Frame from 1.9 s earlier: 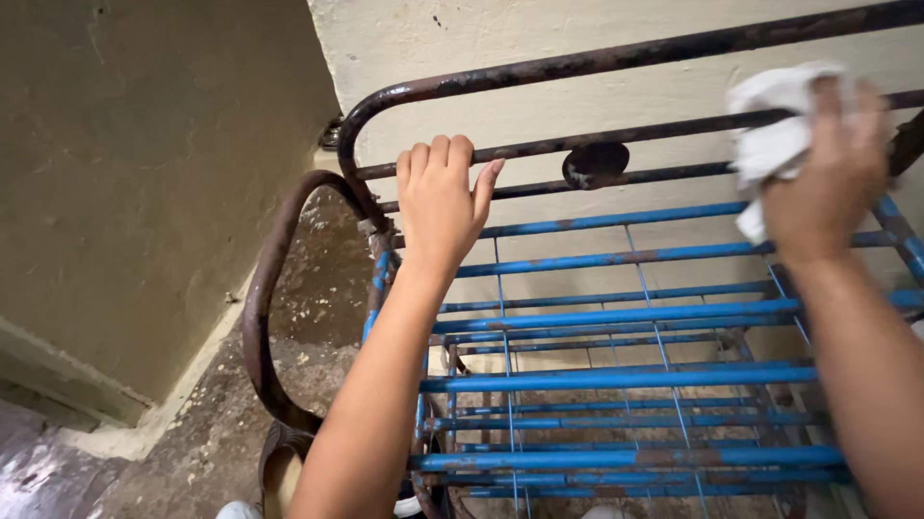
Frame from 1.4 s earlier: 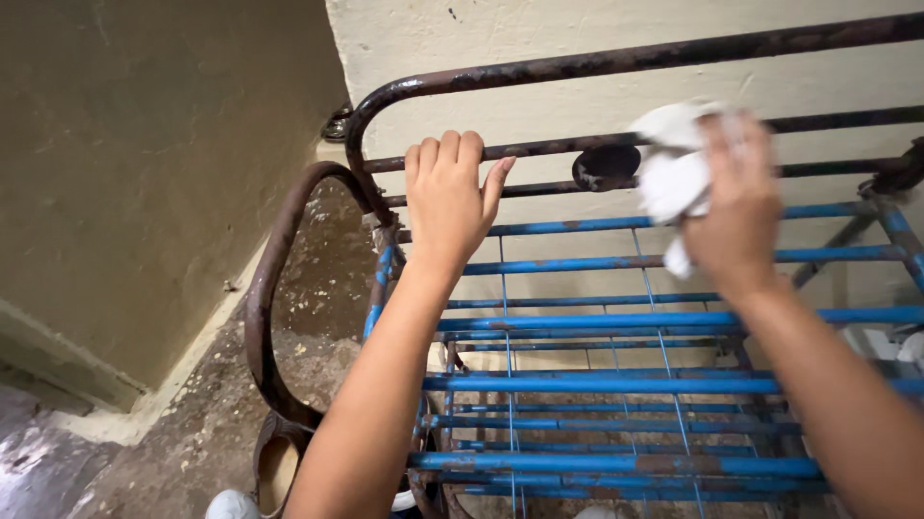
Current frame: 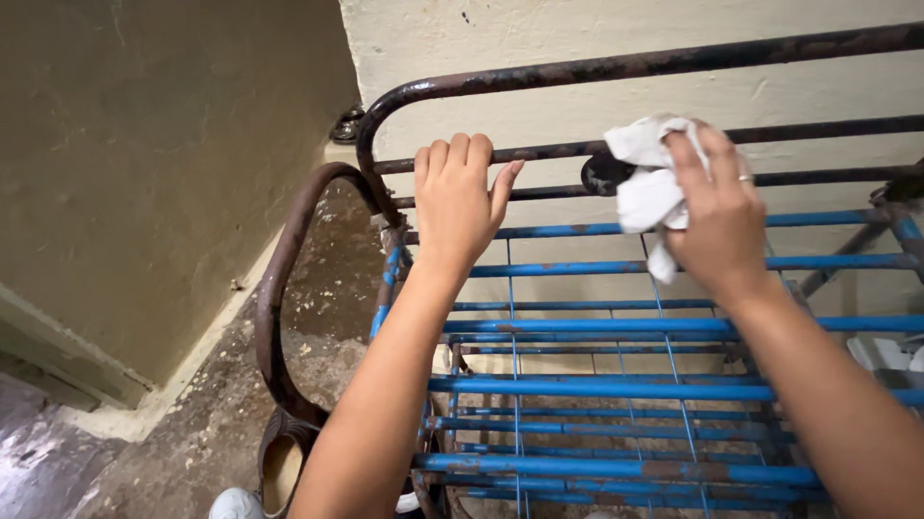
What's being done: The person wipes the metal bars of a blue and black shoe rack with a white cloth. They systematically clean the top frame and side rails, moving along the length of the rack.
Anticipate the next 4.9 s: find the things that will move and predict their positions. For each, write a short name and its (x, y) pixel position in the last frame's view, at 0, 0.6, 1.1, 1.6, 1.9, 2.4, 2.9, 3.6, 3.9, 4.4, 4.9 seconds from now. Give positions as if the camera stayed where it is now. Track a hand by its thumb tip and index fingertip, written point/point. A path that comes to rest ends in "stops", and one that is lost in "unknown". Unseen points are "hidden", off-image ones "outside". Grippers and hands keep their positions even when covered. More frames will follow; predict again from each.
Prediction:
white cloth: (653, 179) (778, 150) (639, 208) (560, 181) (444, 186) (555, 156) (442, 192) (588, 197) (538, 192) (435, 241) (548, 194)
left hand: (519, 162)/(488, 154) (525, 167)/(488, 149) (680, 265)/(608, 173) (536, 189)/(535, 143) (424, 168)/(407, 146) (638, 145)/(652, 110) (537, 141)/(517, 135) (778, 116)/(740, 120) (695, 123)/(659, 131) (451, 131)/(438, 137) (726, 117)/(693, 128)
right hand: (660, 198)/(674, 138) (781, 165)/(833, 111) (607, 229)/(664, 189) (725, 188)/(723, 186) (712, 182)/(723, 189) (688, 177)/(713, 181) (688, 186)/(711, 189) (689, 192)/(707, 183) (685, 185)/(710, 185) stops

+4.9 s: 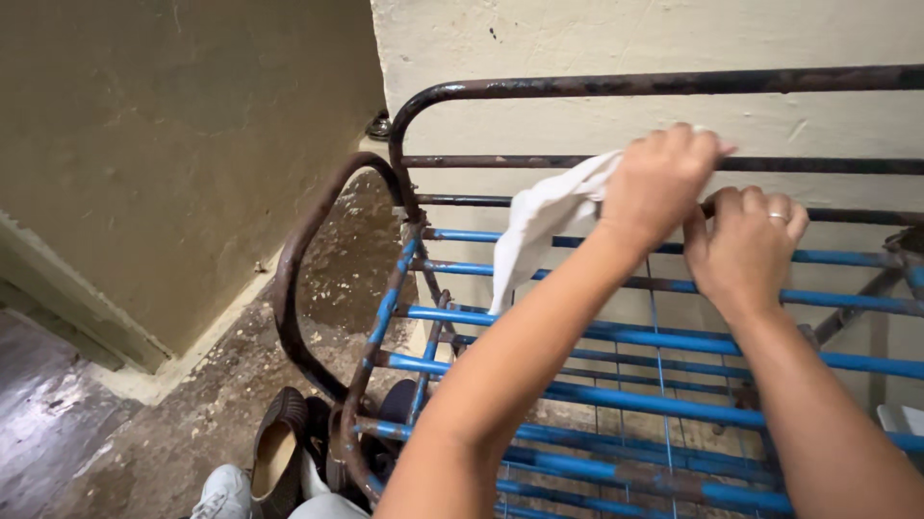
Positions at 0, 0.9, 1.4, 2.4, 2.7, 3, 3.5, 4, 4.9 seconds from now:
white cloth: (553, 205) (447, 216) (582, 214) (554, 224) (576, 225) (458, 215) (429, 216) (583, 227) (449, 222)
left hand: (731, 149)/(698, 156) (561, 148)/(551, 148) (777, 164)/(755, 148) (724, 162)/(724, 147) (757, 170)/(752, 153) (574, 151)/(561, 144) (531, 142)/(521, 142) (785, 164)/(758, 157) (552, 146)/(552, 144)
right hand: (690, 209)/(716, 216) (691, 210)/(715, 213) (682, 221)/(714, 197) (694, 217)/(717, 211) (691, 224)/(714, 207) (691, 211)/(714, 216) (694, 209)/(716, 214) (699, 224)/(718, 207) (692, 209)/(714, 214)

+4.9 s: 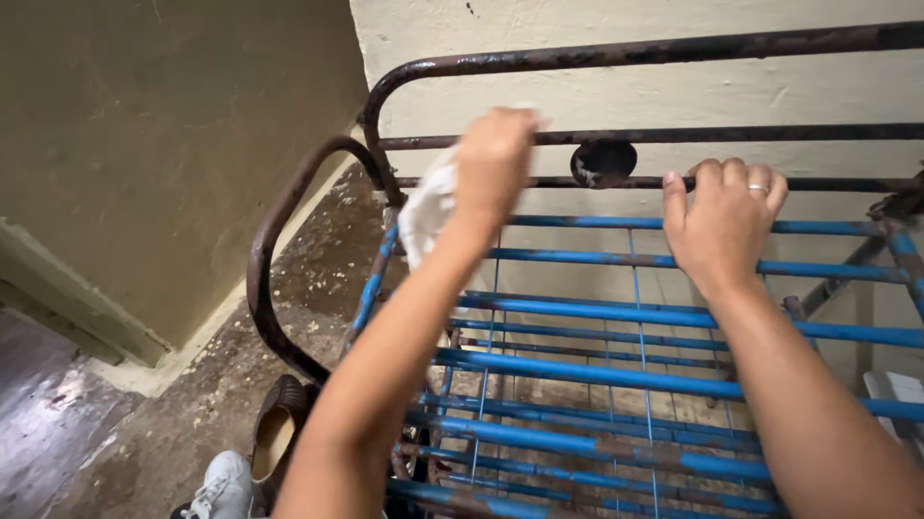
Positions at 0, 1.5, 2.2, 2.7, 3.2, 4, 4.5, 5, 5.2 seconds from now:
white cloth: (430, 206) (470, 212) (447, 198) (402, 203) (553, 205) (399, 219) (524, 201) (441, 235) (429, 233)
left hand: (529, 124)/(529, 121) (615, 126)/(599, 124) (563, 126)/(548, 122) (490, 121)/(481, 121) (727, 131)/(722, 117) (438, 123)/(431, 118) (672, 132)/(654, 116) (469, 131)/(456, 118) (436, 130)/(430, 120)

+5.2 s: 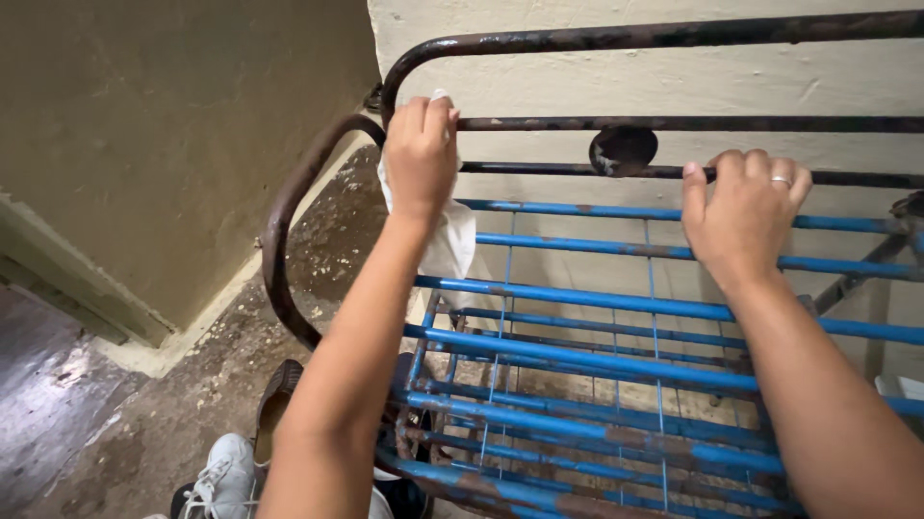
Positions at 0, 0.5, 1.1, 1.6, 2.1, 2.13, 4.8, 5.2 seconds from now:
white cloth: (440, 219) (474, 199) (447, 186) (420, 197) (601, 204) (607, 201) (706, 163) (754, 159)
left hand: (452, 115)/(446, 104) (614, 133)/(615, 103) (538, 120)/(531, 105) (488, 106)/(489, 88) (606, 143)/(624, 146) (611, 142)/(626, 144) outside (519, 177)/(502, 148)
right hand: (696, 177)/(718, 180) (699, 183)/(718, 182) (695, 175)/(719, 180) (685, 166)/(717, 157) (577, 234)/(618, 140) (588, 227)/(623, 143) (697, 198)/(719, 151) (747, 196)/(778, 153)

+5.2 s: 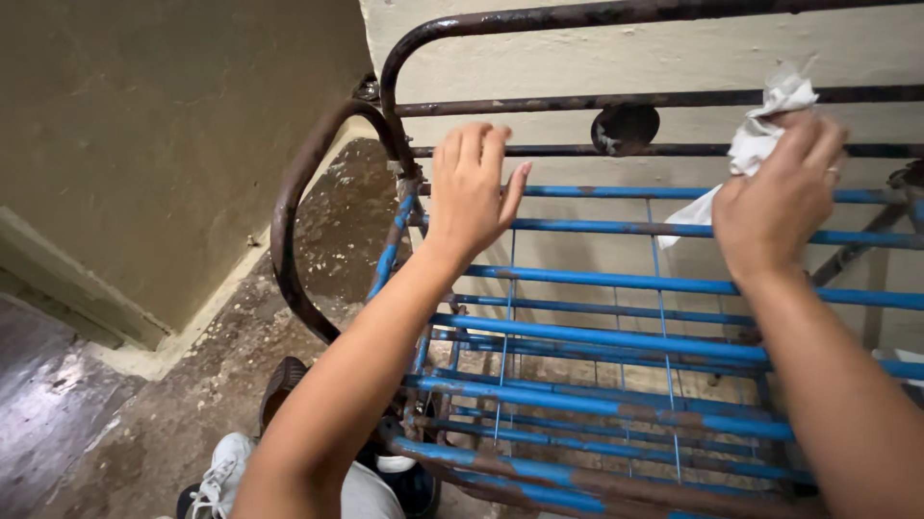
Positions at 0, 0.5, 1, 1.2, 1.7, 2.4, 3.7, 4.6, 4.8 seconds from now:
white cloth: (758, 141) (712, 152) (756, 155) (655, 157) (888, 154) (779, 150) (843, 128) (851, 110) (863, 117)
left hand: (526, 165)/(508, 137) (520, 167)/(494, 152) (519, 164)/(493, 152) (517, 165)/(492, 151) (516, 169)/(494, 152) (511, 168)/(489, 151) (524, 142)/(492, 124) (540, 101)/(522, 64) (537, 98)/(518, 83)
right hand: (751, 178)/(783, 135) (729, 182)/(740, 144) (751, 187)/(782, 136) (650, 185)/(664, 133) (867, 191)/(918, 148) (789, 173)/(813, 142) (831, 161)/(885, 120) (845, 139)/(900, 100) (860, 150)/outside

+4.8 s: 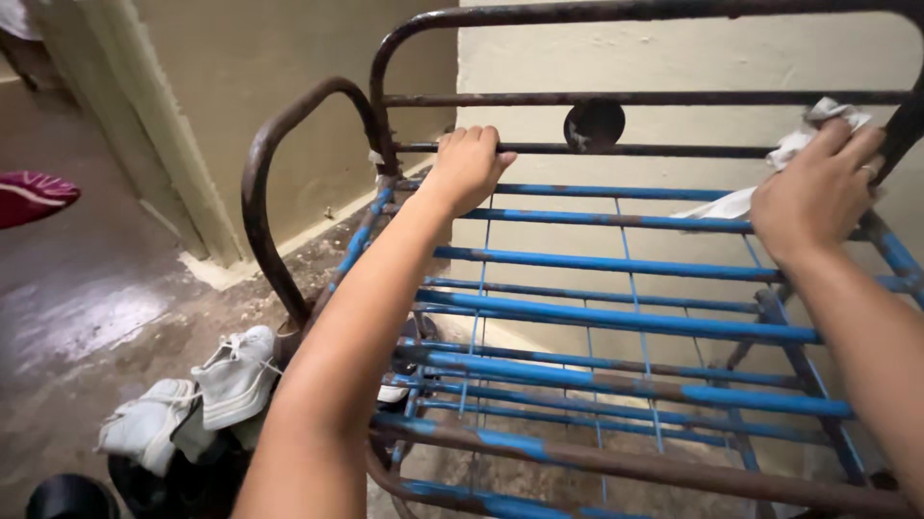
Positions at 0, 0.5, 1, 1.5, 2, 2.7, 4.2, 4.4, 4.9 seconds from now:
white cloth: (794, 148) (729, 176) (715, 181) (618, 182) (804, 171) (754, 182) (791, 176) (690, 187) (883, 146)
left hand: (510, 155)/(493, 144) (486, 212)/(465, 203) (500, 218)/(476, 205) (503, 224)/(475, 202) (505, 231)/(477, 207) (497, 236)/(476, 206) (503, 230)/(478, 211) stops
right hand: (799, 176)/(843, 138) (713, 207)/(762, 151) (733, 176)/(741, 167) (631, 217)/(635, 162) (805, 186)/(834, 143) (764, 201)/(781, 148) (788, 192)/(800, 165) (689, 210)/(685, 183) (882, 179)/(913, 145)

